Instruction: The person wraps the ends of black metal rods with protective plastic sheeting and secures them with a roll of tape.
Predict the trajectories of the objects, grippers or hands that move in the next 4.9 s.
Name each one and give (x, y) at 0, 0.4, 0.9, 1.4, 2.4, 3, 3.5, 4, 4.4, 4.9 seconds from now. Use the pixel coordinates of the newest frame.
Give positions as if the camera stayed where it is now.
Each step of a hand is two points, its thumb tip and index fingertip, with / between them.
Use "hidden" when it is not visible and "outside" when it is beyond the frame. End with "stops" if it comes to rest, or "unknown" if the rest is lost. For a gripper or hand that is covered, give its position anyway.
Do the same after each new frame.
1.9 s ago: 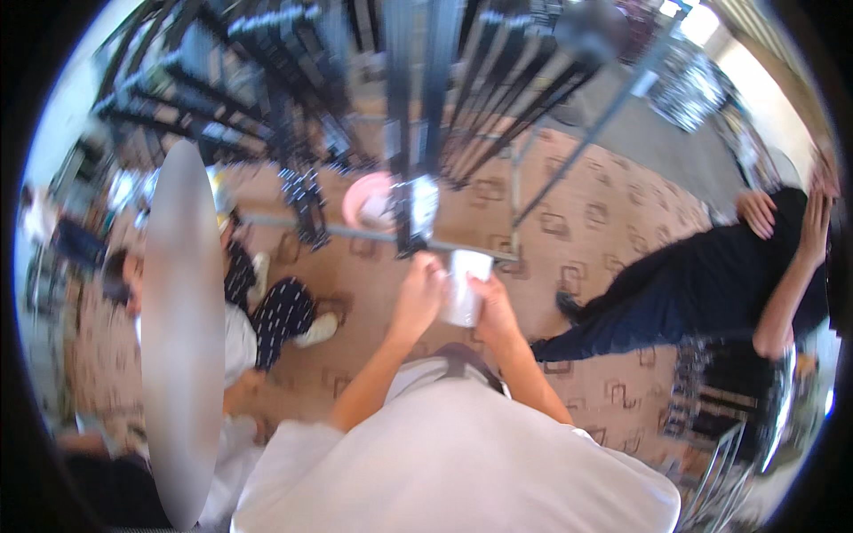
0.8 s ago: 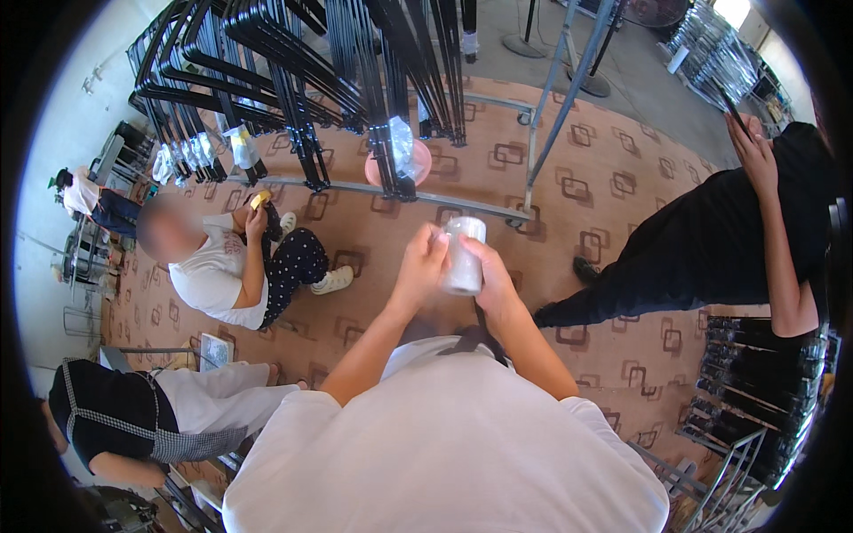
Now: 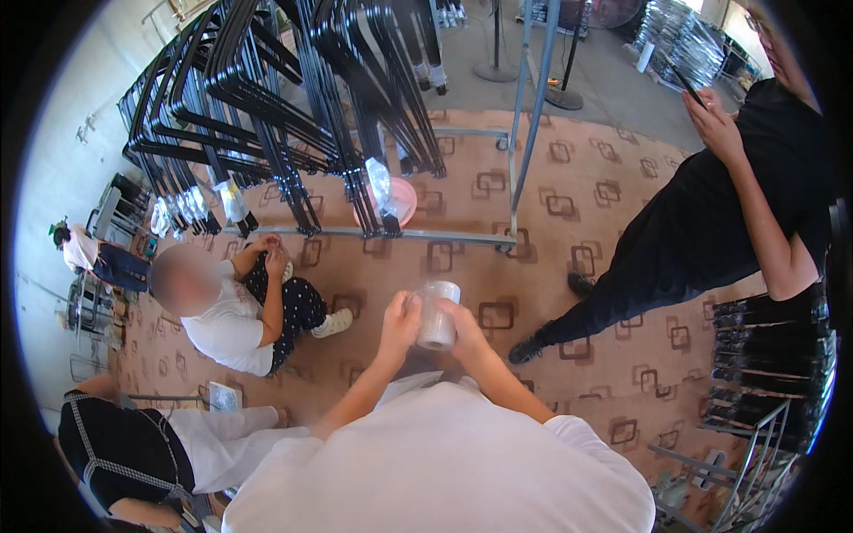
roll of clear plastic wrap: (437, 316) (439, 313) (449, 312) (444, 315) (448, 306) (454, 305) (460, 302) (466, 302) (457, 303) (446, 304)
left hand: (419, 298)/(419, 304) (416, 295)/(417, 302) (428, 297)/(428, 302) (423, 304)/(429, 319) (414, 295)/(418, 317) (431, 301)/(442, 316) (437, 299)/(449, 312) (442, 298)/(454, 313) (433, 300)/(445, 314) (423, 302)/(435, 318)
right hand: (440, 298)/(428, 298) (440, 296)/(432, 295) (458, 291)/(442, 289) (449, 292)/(434, 293) (454, 284)/(437, 284) (462, 281)/(445, 285) (468, 277)/(449, 279) (474, 276)/(455, 280) (464, 279)/(446, 281) (453, 279)/(437, 281)

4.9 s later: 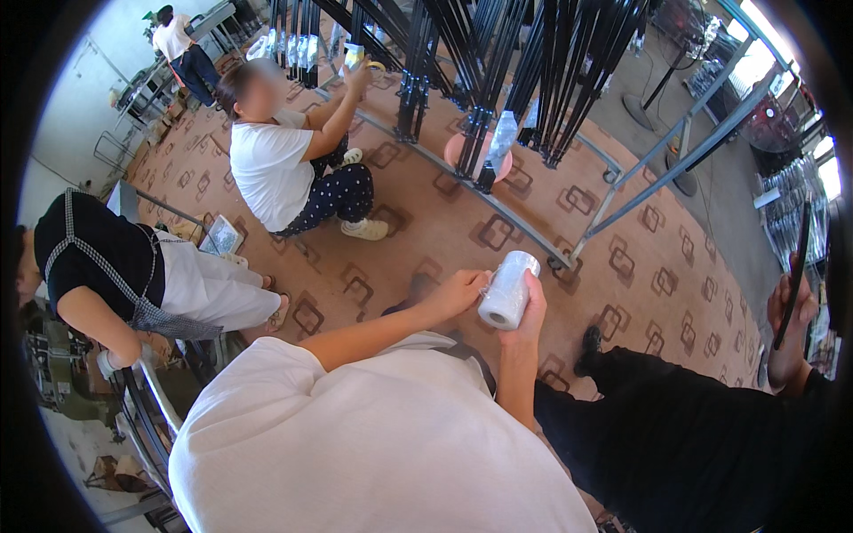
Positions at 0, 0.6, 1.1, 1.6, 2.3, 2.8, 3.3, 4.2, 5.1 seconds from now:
roll of clear plastic wrap: (508, 289) (512, 285) (503, 266) (434, 210) (452, 201) (458, 214) (455, 224) (461, 226) (455, 231)
left hand: (489, 273)/(488, 294) (493, 265)/(491, 283) (495, 250)/(496, 244) (423, 195)/(425, 200) (450, 180)/(441, 198) (455, 198)/(440, 212) (453, 207)/(431, 223) (458, 209)/(439, 225) (455, 214)/(431, 230)
right hand: (531, 272)/(512, 263) (533, 267)/(515, 258) (517, 249)/(506, 241) (442, 191)/(434, 191) (464, 182)/(452, 183) (471, 196)/(458, 196) (471, 206)/(458, 205) (479, 209)/(460, 210) (472, 212)/(459, 213)

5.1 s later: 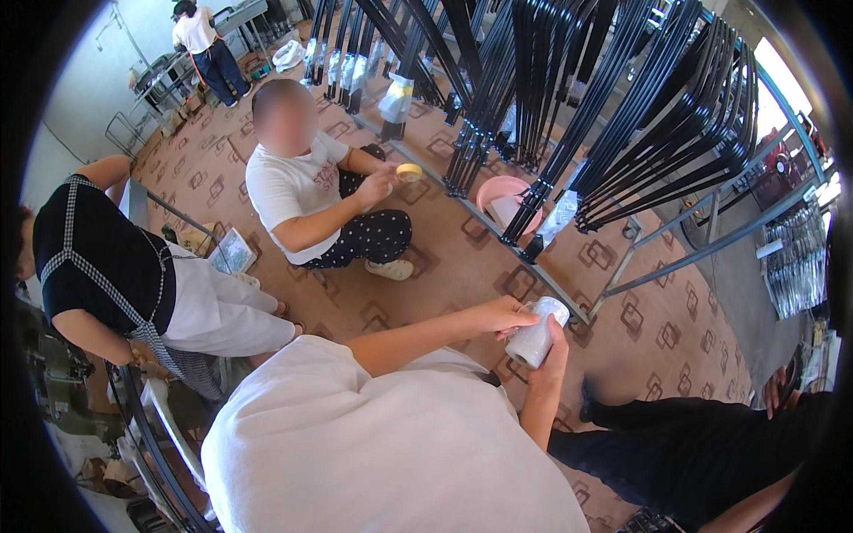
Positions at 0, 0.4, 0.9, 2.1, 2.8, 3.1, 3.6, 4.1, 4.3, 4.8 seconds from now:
roll of clear plastic wrap: (536, 332) (543, 335) (544, 327) (528, 320) (531, 318) (529, 315) (537, 342) (530, 377) (520, 369) (471, 298)
left hand: (540, 318)/(515, 330) (546, 321)/(523, 335) (538, 309)/(523, 323) (516, 306)/(504, 315) (520, 298)/(502, 305) (522, 300)/(502, 306) (527, 330)/(516, 340) (518, 365)/(506, 379) (505, 358)/(496, 371) (453, 282)/(453, 289)
right hand: (554, 317)/(535, 310) (561, 320)/(540, 312) (556, 316)/(547, 306) (547, 305)/(520, 299) (547, 300)/(522, 299) (542, 300)/(519, 298) (557, 326)/(531, 321) (543, 359)/(519, 357) (533, 353)/(512, 347) (486, 279)/(475, 270)

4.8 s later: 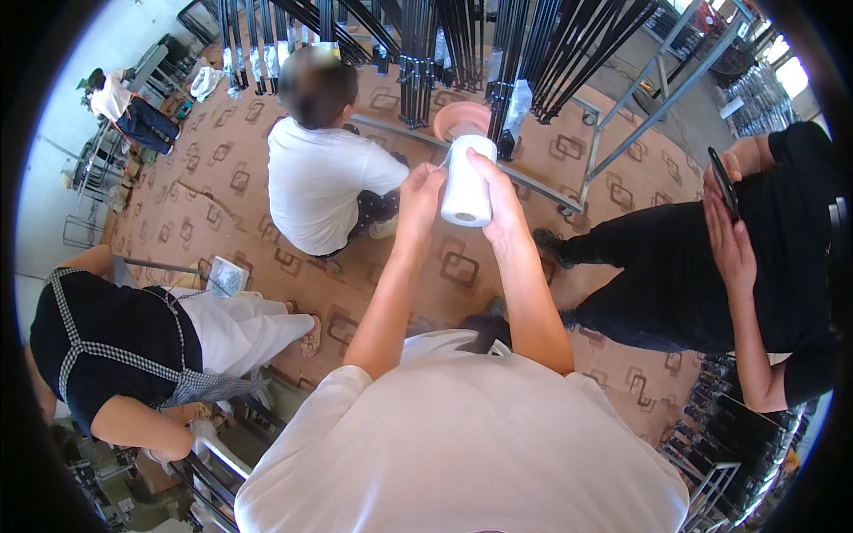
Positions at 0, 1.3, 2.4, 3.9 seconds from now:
roll of clear plastic wrap: (468, 180) (480, 241) (450, 228) (435, 191)
left hand: (445, 171)/(448, 178) outside (459, 233)/(453, 209) (441, 191)/(434, 187)
right hand: (474, 153)/(460, 156) (490, 211)/(465, 214) (457, 210)/(450, 205) (462, 149)/(470, 150)

